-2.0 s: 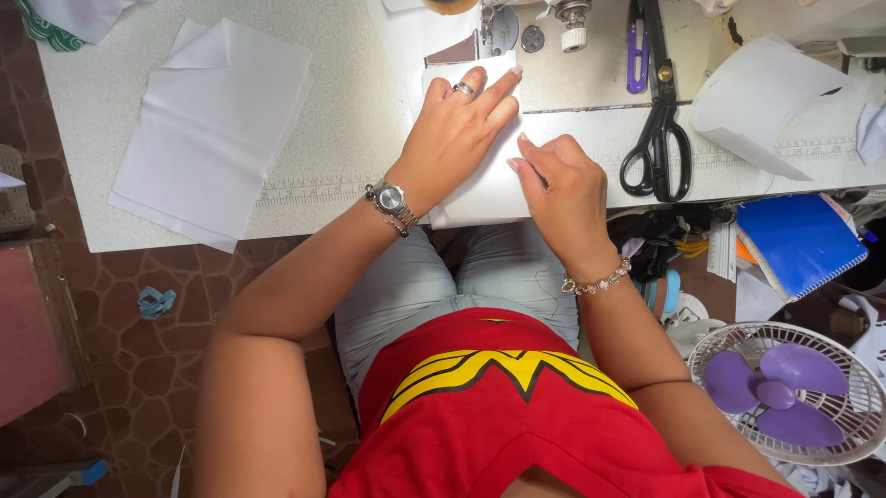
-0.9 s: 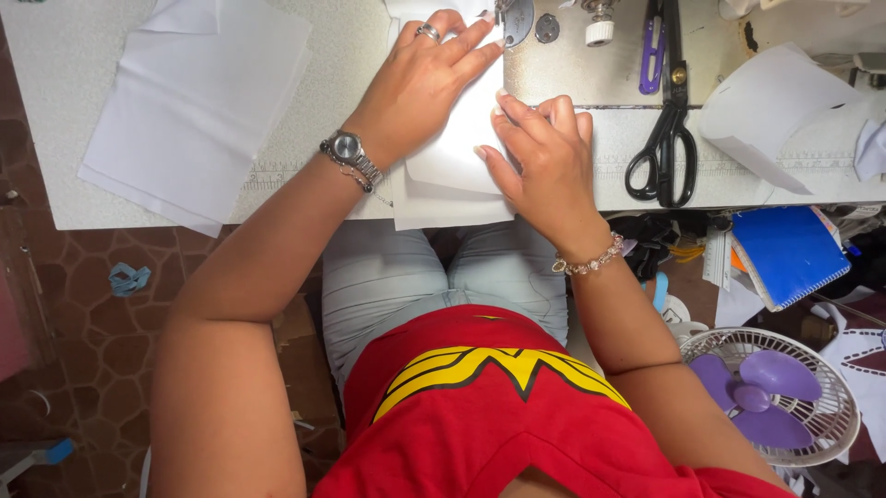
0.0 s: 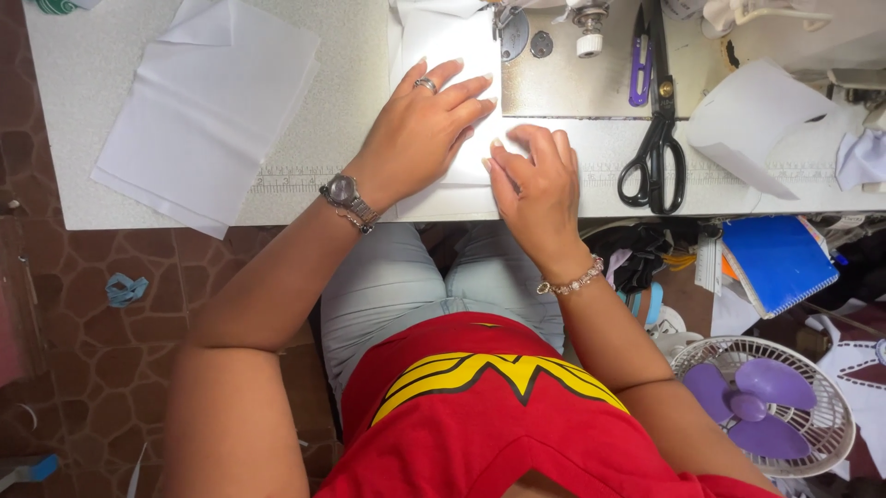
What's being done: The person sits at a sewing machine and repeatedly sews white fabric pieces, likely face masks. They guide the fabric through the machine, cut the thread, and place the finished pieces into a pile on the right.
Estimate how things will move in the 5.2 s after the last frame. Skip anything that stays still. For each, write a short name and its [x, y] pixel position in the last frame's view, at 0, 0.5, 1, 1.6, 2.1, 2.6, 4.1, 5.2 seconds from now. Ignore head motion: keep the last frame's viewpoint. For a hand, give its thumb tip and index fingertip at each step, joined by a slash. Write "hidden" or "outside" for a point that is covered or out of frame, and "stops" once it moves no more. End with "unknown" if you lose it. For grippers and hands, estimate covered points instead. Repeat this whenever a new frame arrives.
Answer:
white fabric piece layered with interfacing: [454, 104] [439, 66] [441, 55] [437, 37] [439, 28] [432, 25] outside outside
white fabric rectangle with folded corner: [208, 115] [208, 115] [208, 115] [208, 115] [208, 115] [208, 115] [221, 87] [441, 154]
curled white interfacing sheet: [755, 122] [755, 122] [755, 122] [755, 122] [755, 122] [755, 122] [755, 122] [862, 148]
left hand: [468, 124]/[487, 110] [458, 79]/[483, 57] [462, 106]/[501, 109] [470, 79]/[486, 80] [474, 89]/[498, 91] [463, 89]/[468, 93] outside [436, 189]/[439, 171]
right hand: [491, 155]/[492, 150] [477, 116]/[482, 108] [542, 128]/[517, 103] [517, 110]/[490, 94] [550, 112]/[510, 91] [512, 121]/[485, 111] outside outside

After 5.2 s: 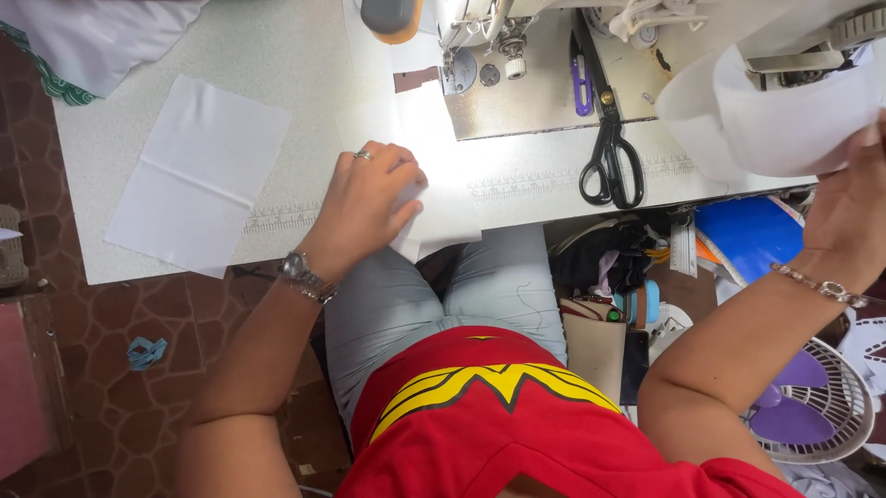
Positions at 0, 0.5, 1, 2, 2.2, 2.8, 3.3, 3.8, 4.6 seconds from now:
white fabric rectangle with folded corner: [415, 173] [412, 164] [441, 163] [416, 159] [416, 159] [416, 159] [416, 159] [416, 159] [426, 223]
curled white interfacing sheet: [792, 118] [774, 99] [725, 139] [453, 166] [464, 174] [436, 167] [448, 151] [449, 154] [455, 154]
left hand: [415, 205]/[416, 188] [390, 214]/[391, 194] [430, 229]/[440, 186] [421, 119]/[420, 74] [448, 177]/[417, 82] [419, 159]/[391, 66] [432, 107]/[439, 88] [429, 106]/[436, 90] [462, 120]/[497, 107]
right hand: [862, 128]/[876, 103] [820, 121]/[840, 114] [820, 201]/[782, 205] [503, 213]/[489, 221] [515, 200]/[497, 212] [475, 213]/[463, 217] [482, 203]/[458, 199] [476, 206]/[458, 200] [453, 188]/[451, 177]

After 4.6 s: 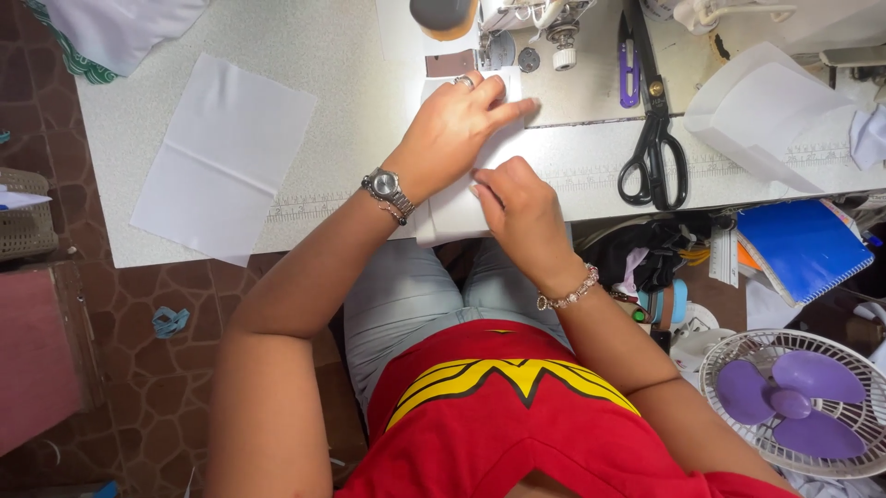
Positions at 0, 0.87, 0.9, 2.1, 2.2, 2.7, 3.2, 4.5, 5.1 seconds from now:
white fabric rectangle with folded corner: [450, 225] [455, 228] [455, 228] [456, 224] [457, 225] [462, 223] [466, 223] [440, 221] [439, 208]
curled white interfacing sheet: [482, 149] [471, 143] [471, 143] [476, 145] [477, 146] [478, 142] [475, 142] [447, 136] [446, 116]
left hand: [492, 113]/[531, 102] [449, 75]/[471, 79] [448, 74]/[470, 77] [481, 112]/[520, 108] [476, 117]/[512, 111] [476, 115]/[489, 116] [474, 123]/[503, 109] [450, 99]/[465, 96] [476, 130]/[491, 120]
right hand: [479, 187]/[477, 175] [497, 214]/[487, 204] [495, 213]/[486, 203] [483, 188]/[483, 182] [482, 193]/[500, 159] [504, 174]/[532, 130] [505, 174]/[527, 140] [472, 165]/[482, 154] [486, 167]/[502, 137]

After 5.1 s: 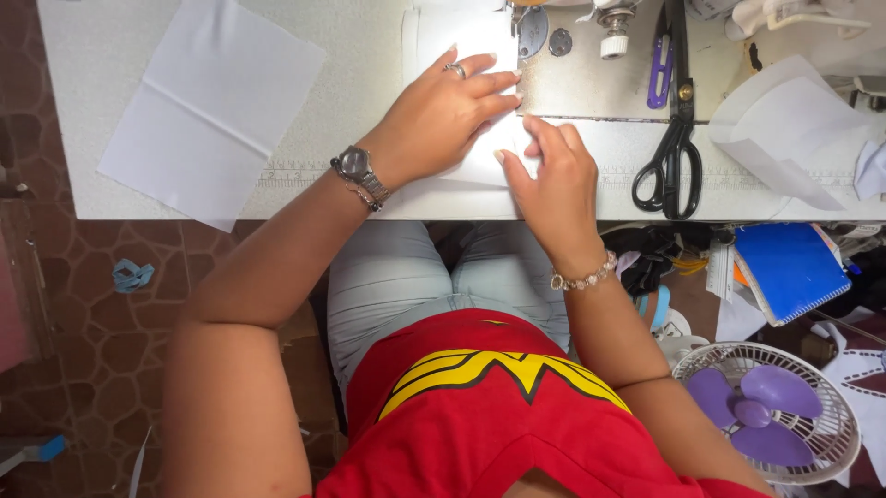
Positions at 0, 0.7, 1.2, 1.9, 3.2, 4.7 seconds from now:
white fabric rectangle with folded corner: [450, 194] [447, 166] [458, 73] [462, 55] [457, 26] hidden
creased white fabric rectangle: [210, 111] [210, 111] [210, 111] [210, 111] [210, 111] [265, 134]
curled white interfacing sheet: [468, 94] [461, 71] [465, 48] [466, 34] [464, 14] hidden
left hand: [498, 113]/[515, 105] [480, 86]/[500, 70] [477, 102]/[536, 85] [490, 85]/[504, 79] [463, 68]/[499, 66] [236, 105]/[210, 88]
right hand: [503, 154]/[525, 124] [491, 126]/[497, 118] [557, 128]/[532, 100] [533, 114]/[505, 96] [526, 105]/[502, 92] [863, 201]/[874, 184]

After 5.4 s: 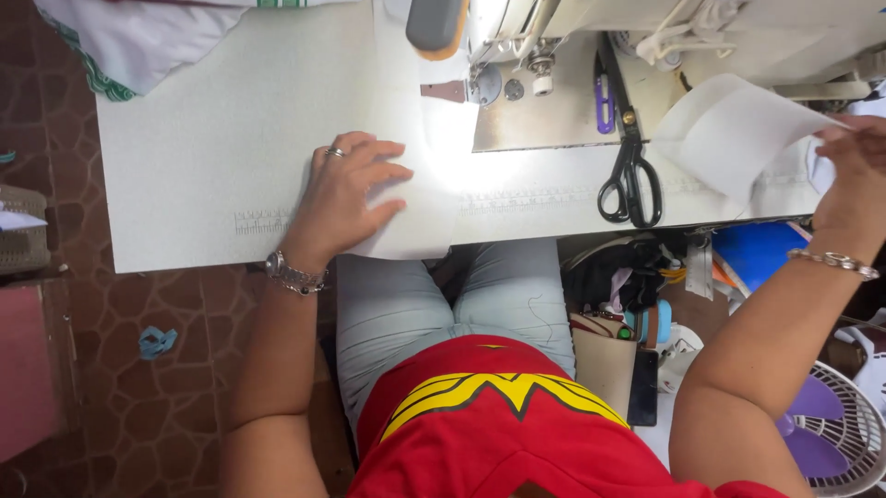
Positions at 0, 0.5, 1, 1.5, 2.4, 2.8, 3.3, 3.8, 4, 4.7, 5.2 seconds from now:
creased white fabric rectangle: [413, 177] [446, 176] [450, 177] [431, 247] [431, 247] [431, 247] [437, 242] [443, 242] [444, 241] [437, 235] [434, 223]
curled white interfacing sheet: [748, 131] [808, 136] [844, 166] [457, 165] [453, 170] [455, 171] [456, 172] [453, 172] [453, 169] [442, 156] [439, 140]
left hand: [397, 198]/[407, 175] [467, 222]/[464, 158] [475, 225]/[468, 145] [432, 117]/[448, 93] [427, 112]/[438, 102] [451, 122]/[451, 124] [460, 144]/[490, 136] [453, 141]/[467, 144] [452, 142]/[463, 143] [438, 129]/[446, 128] [449, 156]/[486, 140]
right hand: [830, 133]/[841, 122] [855, 125]/[859, 117] [746, 167]/[762, 137] [478, 201]/[497, 175] [467, 209]/[472, 186] [468, 214]/[473, 192] [472, 200]/[487, 187] [475, 201]/[486, 172] [473, 197]/[484, 174] [458, 185]/[473, 165] [468, 182]/[482, 154]

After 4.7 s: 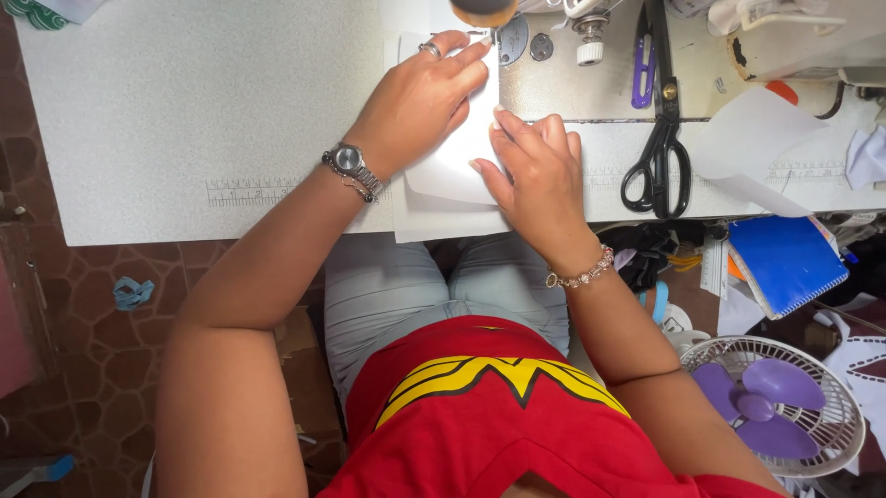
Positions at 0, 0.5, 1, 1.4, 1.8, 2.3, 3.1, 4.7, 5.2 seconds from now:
creased white fabric rectangle: [446, 217] [443, 203] [441, 206] [436, 167] [445, 82] [447, 72] [433, 23] [466, 48] hidden
curled white interfacing sheet: [454, 122] [452, 103] [449, 106] [437, 75] [444, 52] [446, 48] [432, 3] hidden hidden
left hand: [454, 90]/[464, 90] [466, 126]/[512, 109] [465, 129]/[488, 117] [456, 87]/[483, 76] [459, 106]/[513, 85] [472, 114]/[488, 115] [436, 70]/[512, 50] unknown
right hand: [474, 162]/[492, 138] [486, 157]/[505, 125] [486, 170]/[491, 159] [475, 137]/[485, 120] [512, 126]/[500, 100] [522, 135]/[494, 127] [525, 95]/[487, 79] [531, 90]/[479, 55] [532, 94]/[493, 67]

